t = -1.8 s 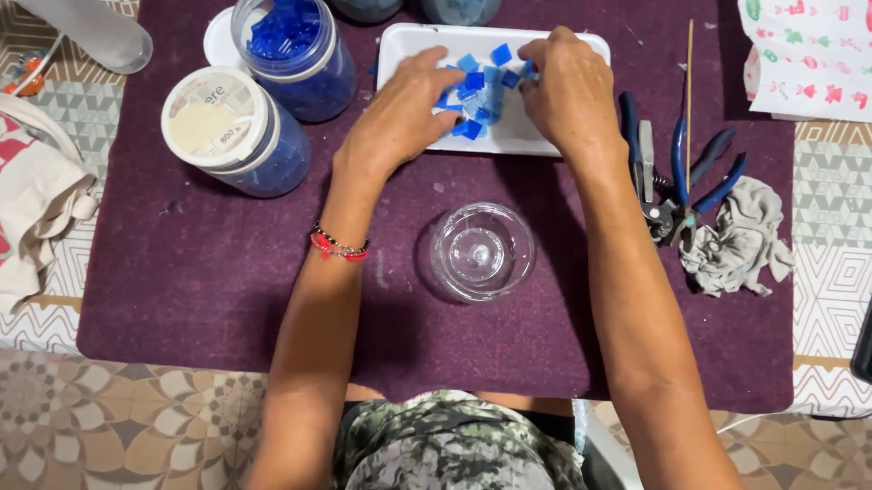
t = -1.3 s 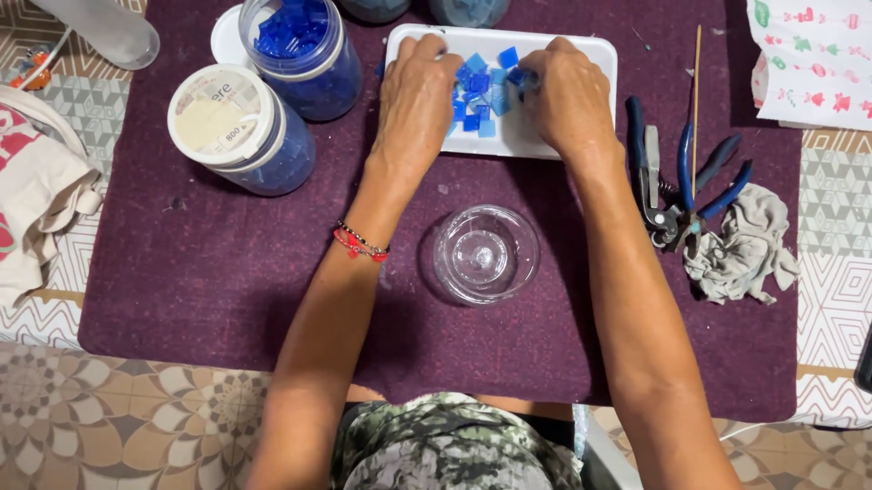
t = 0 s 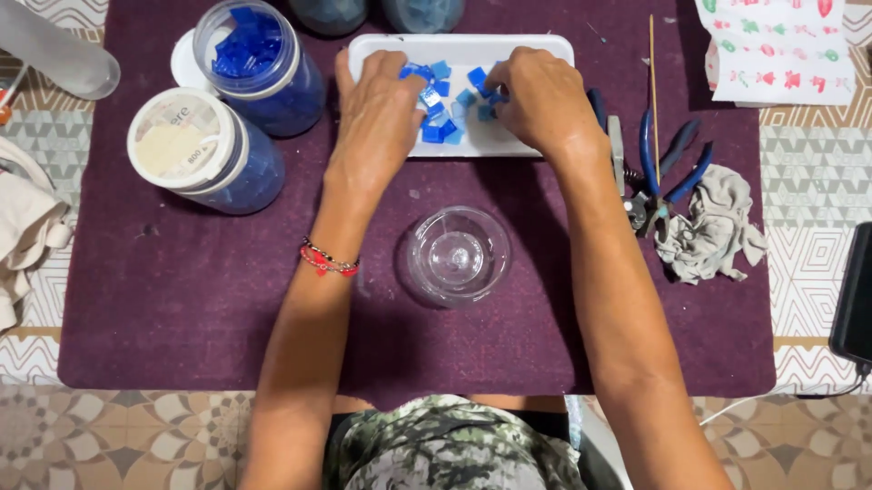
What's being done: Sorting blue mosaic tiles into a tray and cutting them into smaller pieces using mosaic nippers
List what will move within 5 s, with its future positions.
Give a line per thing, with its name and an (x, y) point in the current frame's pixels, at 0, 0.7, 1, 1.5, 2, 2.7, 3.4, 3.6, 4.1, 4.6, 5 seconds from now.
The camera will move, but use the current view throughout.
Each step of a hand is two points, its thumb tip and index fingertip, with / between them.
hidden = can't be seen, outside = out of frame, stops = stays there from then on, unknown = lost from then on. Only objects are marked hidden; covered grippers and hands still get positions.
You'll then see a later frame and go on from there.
wheeled mosaic nippers: (636, 184) (636, 184) (636, 184) (636, 184) (639, 183) (642, 181) (756, 31) outside outside (609, 33) (556, 57)
wooden skewer: (654, 102) (654, 102) (654, 102) (654, 102) (654, 102) (619, 68) (628, 94) stops
left hand: (418, 114)/(420, 92) (425, 132)/(433, 117) (390, 126)/(383, 110) (426, 123)/(438, 110) (495, 113)/(525, 71) (627, 129)/(592, 148) (653, 38)/(663, 22) outside/(622, 1) (542, 64)/(569, 18) (430, 167)/(404, 94) (426, 62)/(432, 18)
right hand: (516, 100)/(489, 85) (484, 134)/(448, 124) (488, 129)/(468, 121) (468, 133)/(454, 122) (594, 98)/(583, 93) (679, 119)/(681, 85) outside (633, 94)/outside (567, 131)/(544, 2) (542, 118)/(549, 98) (516, 149)/(516, 128)

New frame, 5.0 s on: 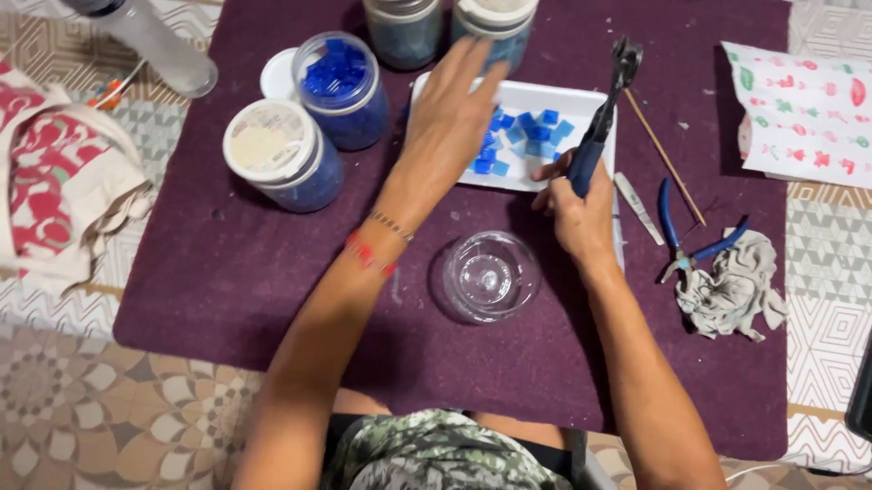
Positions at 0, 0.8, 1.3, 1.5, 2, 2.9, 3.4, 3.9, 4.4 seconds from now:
wheeled mosaic nippers: (604, 116) (565, 31) (533, 50) (537, 59) (614, 117) (584, 122) (600, 131) (615, 118) (587, 133)
left hand: (485, 105)/(496, 70) (508, 95)/(473, 45) (429, 184)/(388, 123) (413, 177)/(385, 118) (389, 133)/(389, 84) (383, 147)/(390, 140) (462, 124)/(468, 114) (472, 187)/(467, 182) (477, 177)/(479, 169)
right hand: (555, 189)/(557, 171) (508, 96)/(509, 65) (491, 145)/(489, 106) (500, 151)/(496, 114) (557, 195)/(557, 163) (538, 199)/(535, 172) (549, 207)/(545, 178) (568, 199)/(563, 176) (545, 207)/(540, 183)

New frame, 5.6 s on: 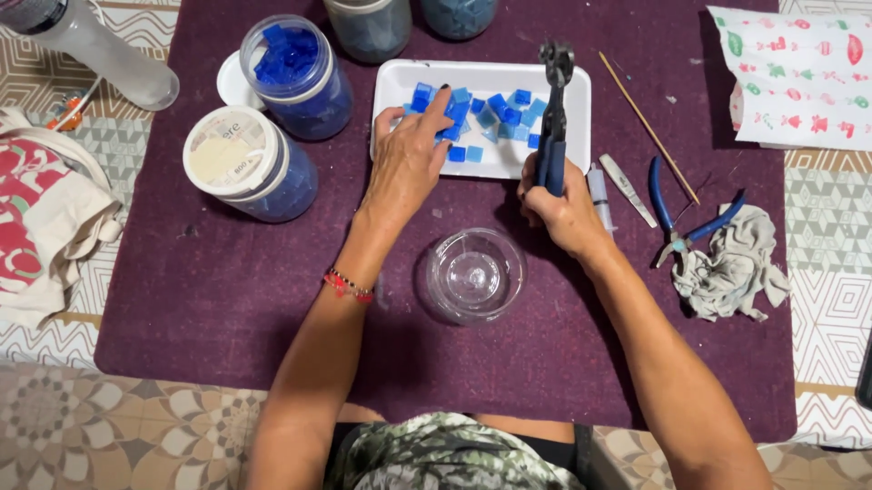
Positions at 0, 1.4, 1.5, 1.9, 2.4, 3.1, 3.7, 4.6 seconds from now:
wheeled mosaic nippers: (553, 117) (531, 126) (520, 128) (519, 129) (518, 128) (505, 138) (516, 128) (503, 141)
blue glass mosaic tile: hidden (432, 114) (435, 105) (453, 75) (454, 93) stops
left hand: (444, 144)/(449, 92) (421, 116)/(436, 98) (426, 110)/(428, 86) (460, 88)/(448, 59) (456, 106)/(450, 87) (452, 108)/(402, 46) (460, 104)/(450, 87) (459, 106)/(410, 56)
right hand: (528, 201)/(525, 181) (522, 201)/(518, 186) (522, 204)/(518, 184) (515, 207)/(497, 194) (521, 204)/(499, 188) (519, 218)/(484, 194) (519, 206)/(493, 189) (517, 220)/(485, 199)

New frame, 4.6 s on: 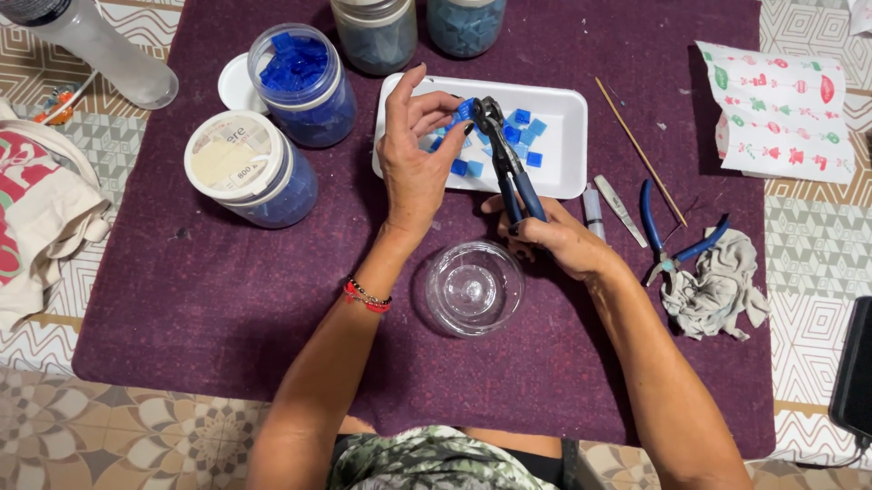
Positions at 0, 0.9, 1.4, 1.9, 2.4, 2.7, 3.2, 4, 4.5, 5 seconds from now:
wheeled mosaic nippers: (505, 158) (501, 158) (503, 157) (501, 160) (500, 161) (500, 161) (500, 160) (501, 160) (512, 163) (583, 125)
blue glass mosaic tile: (466, 110) (463, 112) (464, 113) (463, 117) (461, 119) (460, 120) (458, 119) (457, 118) (451, 113) (470, 165)
left hand: (467, 122)/(423, 71) (463, 124)/(428, 76) (465, 123)/(434, 77) (469, 131)/(475, 95) (470, 128)/(476, 100) (469, 128)/(477, 102) (468, 128)/(476, 102) (465, 130)/(471, 105) (462, 123)/(454, 98) (496, 172)/(502, 167)
right hand: (517, 235)/(485, 213) (516, 231)/(483, 212) (518, 231)/(482, 214) (516, 234)/(486, 223) (518, 234)/(489, 225) (519, 234)/(492, 225) (520, 234)/(495, 227) (523, 236)/(486, 215) (532, 241)/(503, 227) (564, 219)/(539, 180)

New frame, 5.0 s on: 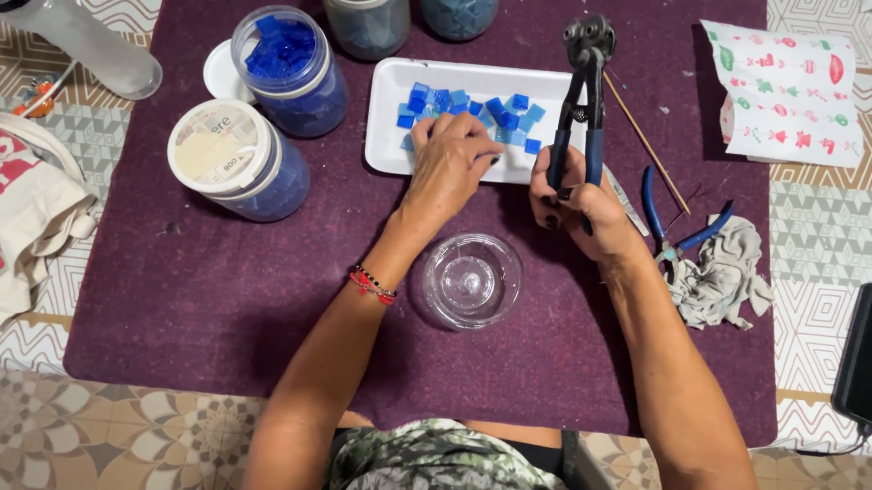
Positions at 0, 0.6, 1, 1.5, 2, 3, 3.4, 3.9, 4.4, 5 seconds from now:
white foam tray: (476, 122) (476, 122) (472, 141) (471, 170) stops
wheeled mosaic nippers: (583, 109) (577, 109) (594, 107) (574, 110) (590, 109) (575, 114) (567, 116) (551, 126) (560, 119) (543, 127)
clear glass cup: (471, 280) (471, 280) (471, 280) (471, 280) (480, 155) (485, 57) stops
blue glass mosaic tile: (465, 153) (485, 207) stops
left hand: (493, 160)/(499, 154) (441, 152)/(454, 152) (457, 199)/(459, 189) (488, 246)/(471, 218) (430, 153)/(436, 141) (421, 155)/(439, 156) (420, 173)/(431, 173) (429, 185)/(430, 176) (444, 172)/(464, 176) (443, 167)/(444, 163)
right hand: (563, 207)/(537, 168) (546, 205)/(533, 169) (558, 201)/(542, 165) (544, 206)/(532, 173) (548, 201)/(541, 165) (541, 205)/(532, 167) (541, 200)/(533, 168) (534, 210)/(523, 181) (538, 206)/(527, 174) (528, 214)/(515, 183)

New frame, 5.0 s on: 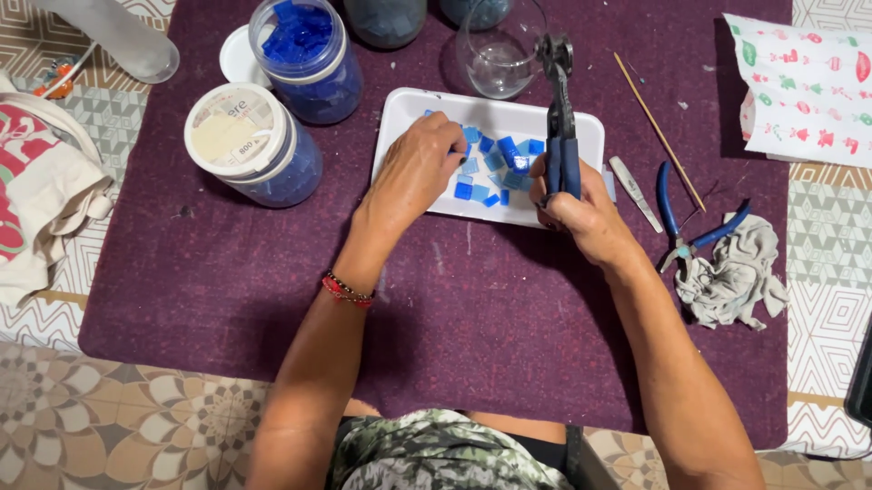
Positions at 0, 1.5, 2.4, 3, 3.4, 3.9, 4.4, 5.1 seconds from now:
wheeled mosaic nippers: (560, 120) (509, 153) (502, 161) stops
left hand: (457, 159)/(458, 155) (442, 109)/(457, 79) (464, 108)/(466, 78) (467, 114)/(471, 89) (466, 116)/(467, 92) (466, 118)/(466, 95) (463, 117)/(470, 84) (475, 120)/(473, 83)
right hand: (542, 207)/(529, 176) (521, 246)/(485, 220) (510, 249)/(478, 224) (505, 240)/(483, 229) (510, 244)/(494, 235) (505, 247)/(491, 239) (515, 248)/(500, 232) (507, 240)/(490, 229)

